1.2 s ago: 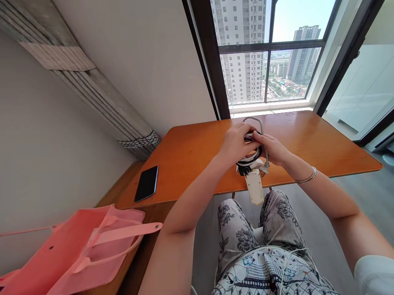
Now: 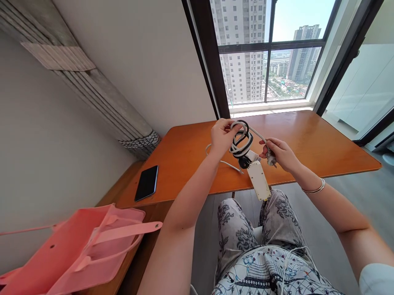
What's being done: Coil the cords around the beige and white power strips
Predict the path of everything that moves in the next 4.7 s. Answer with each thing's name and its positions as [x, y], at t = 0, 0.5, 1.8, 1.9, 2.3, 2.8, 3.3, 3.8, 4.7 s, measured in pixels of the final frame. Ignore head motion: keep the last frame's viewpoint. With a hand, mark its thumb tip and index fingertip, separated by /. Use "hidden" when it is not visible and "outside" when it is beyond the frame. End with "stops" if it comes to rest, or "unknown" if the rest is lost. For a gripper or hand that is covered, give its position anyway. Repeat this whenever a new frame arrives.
beige power strip with black cord: [259, 180] [258, 189] [254, 165] [253, 158] [248, 155] [213, 152] [188, 150] [184, 152] [184, 157]
white power strip with white cord: [252, 157] [252, 162] [248, 174] [247, 174] [240, 176] [202, 164] [175, 155] [172, 154] [175, 150]
left hand: [242, 124]/[238, 127] [247, 129]/[238, 134] [250, 162]/[255, 144] [261, 171]/[253, 142] [252, 166]/[246, 139] unknown
right hand: [263, 141]/[260, 144] [256, 168]/[254, 169] [259, 132]/[259, 127] [261, 131]/[260, 127] [255, 134]/[252, 129] [241, 149]/[239, 148] [247, 152]/[245, 152] [245, 156]/[242, 156] [247, 151]/[244, 150]

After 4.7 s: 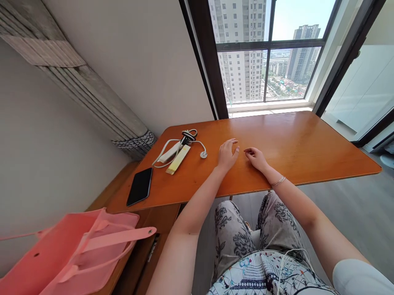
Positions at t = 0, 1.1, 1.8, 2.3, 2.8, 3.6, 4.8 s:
white power strip with white cord: [170, 152] [170, 152] [170, 152] [170, 152] [170, 152] [170, 152] [177, 147]
left hand: [237, 147]/[237, 142] [238, 157]/[243, 155] [238, 157]/[242, 156] [239, 157]/[242, 156] [239, 157]/[242, 156] [238, 157]/[242, 157] [192, 156]/[174, 147]

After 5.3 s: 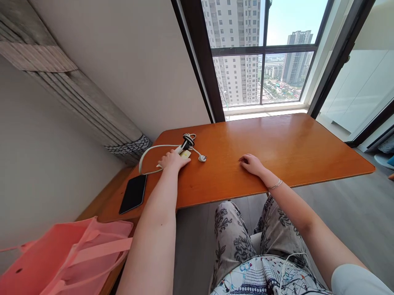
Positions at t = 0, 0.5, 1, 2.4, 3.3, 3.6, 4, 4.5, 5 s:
beige power strip with black cord: [182, 159] [204, 160] [229, 158] [208, 166] [210, 164] [214, 163] [216, 163] [213, 164] [208, 162]
white power strip with white cord: [175, 152] [202, 147] [230, 164] [226, 158] [226, 158] [225, 145] stops
left hand: [190, 159]/[175, 151] [210, 155]/[204, 149] [230, 162]/[237, 150] [248, 140]/[240, 135] [240, 138]/[234, 130] [255, 149]/[250, 130] [240, 152]/[240, 135] [235, 156]/[234, 150] [230, 154]/[229, 150]
right hand: [242, 163]/[239, 162] [242, 156]/[242, 154] [271, 140]/[258, 141] [249, 147]/[250, 141] [251, 144]/[252, 147] [255, 143]/[254, 146] [269, 142]/[264, 141] [259, 143]/[261, 145] [268, 134]/[264, 130]

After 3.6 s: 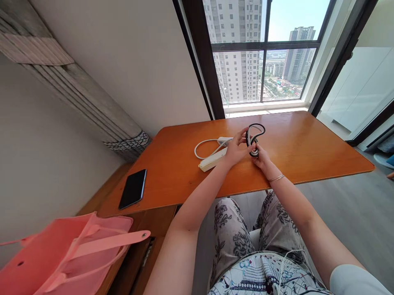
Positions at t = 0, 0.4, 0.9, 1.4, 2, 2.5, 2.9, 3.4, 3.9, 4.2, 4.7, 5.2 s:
beige power strip with black cord: [213, 160] [215, 160] [212, 160] [208, 158] [205, 159] [208, 160] [208, 160] [203, 163] [201, 164] [208, 160] [206, 163] [207, 164]
white power strip with white cord: [225, 142] [224, 142] [224, 142] [223, 143] [222, 145] [222, 144] [223, 145] [229, 148] [227, 146] [229, 147] [232, 148] [232, 148]
left hand: [255, 146]/[249, 127] [239, 149]/[240, 132] [235, 153]/[234, 147] [229, 152]/[228, 147] [228, 153]/[228, 148] [246, 149]/[250, 145] [249, 150]/[246, 151] [228, 133]/[225, 140] [212, 123]/[213, 137] [190, 120]/[199, 133] [232, 140]/[225, 136] [226, 141]/[223, 139]
right hand: [255, 141]/[254, 144] [269, 139]/[264, 139] [258, 141]/[261, 142] [267, 132]/[264, 128] [265, 144]/[262, 138] [263, 145]/[261, 147] [256, 145]/[254, 143] [268, 133]/[266, 132] [267, 131]/[267, 135] unknown

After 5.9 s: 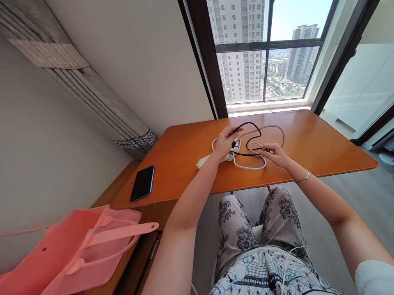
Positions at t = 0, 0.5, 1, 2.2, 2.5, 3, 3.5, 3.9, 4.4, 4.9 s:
left hand: [238, 133]/[243, 131] [246, 143]/[245, 145] [239, 135]/[237, 139] [247, 149]/[248, 137] [250, 148]/[251, 136] [252, 148]/[257, 138] [260, 146]/[261, 140] [260, 140]/[261, 139] [259, 136]/[259, 134] [251, 140]/[253, 138]
right hand: [258, 152]/[265, 157] [252, 177]/[263, 178] [250, 177]/[258, 179] [276, 149]/[277, 152] [275, 143]/[274, 145] [270, 145]/[267, 143] [267, 145]/[270, 137] [275, 135]/[276, 137] [280, 135]/[280, 137] [309, 127]/[306, 133]

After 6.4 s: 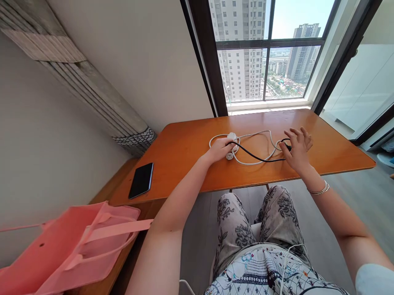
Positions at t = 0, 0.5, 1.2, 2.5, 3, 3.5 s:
beige power strip with black cord: [215, 156] [220, 159] [235, 157] [244, 169] [246, 169] [245, 165]
left hand: [235, 143]/[234, 149] [232, 131]/[224, 141] [235, 120]/[241, 130] [251, 125]/[245, 143] [249, 124]/[245, 142] [225, 114]/[235, 130]
right hand: [281, 143]/[284, 132] [265, 140]/[267, 145] [258, 153]/[254, 143] [258, 129]/[251, 124] [256, 122]/[254, 134] [257, 156]/[252, 155]

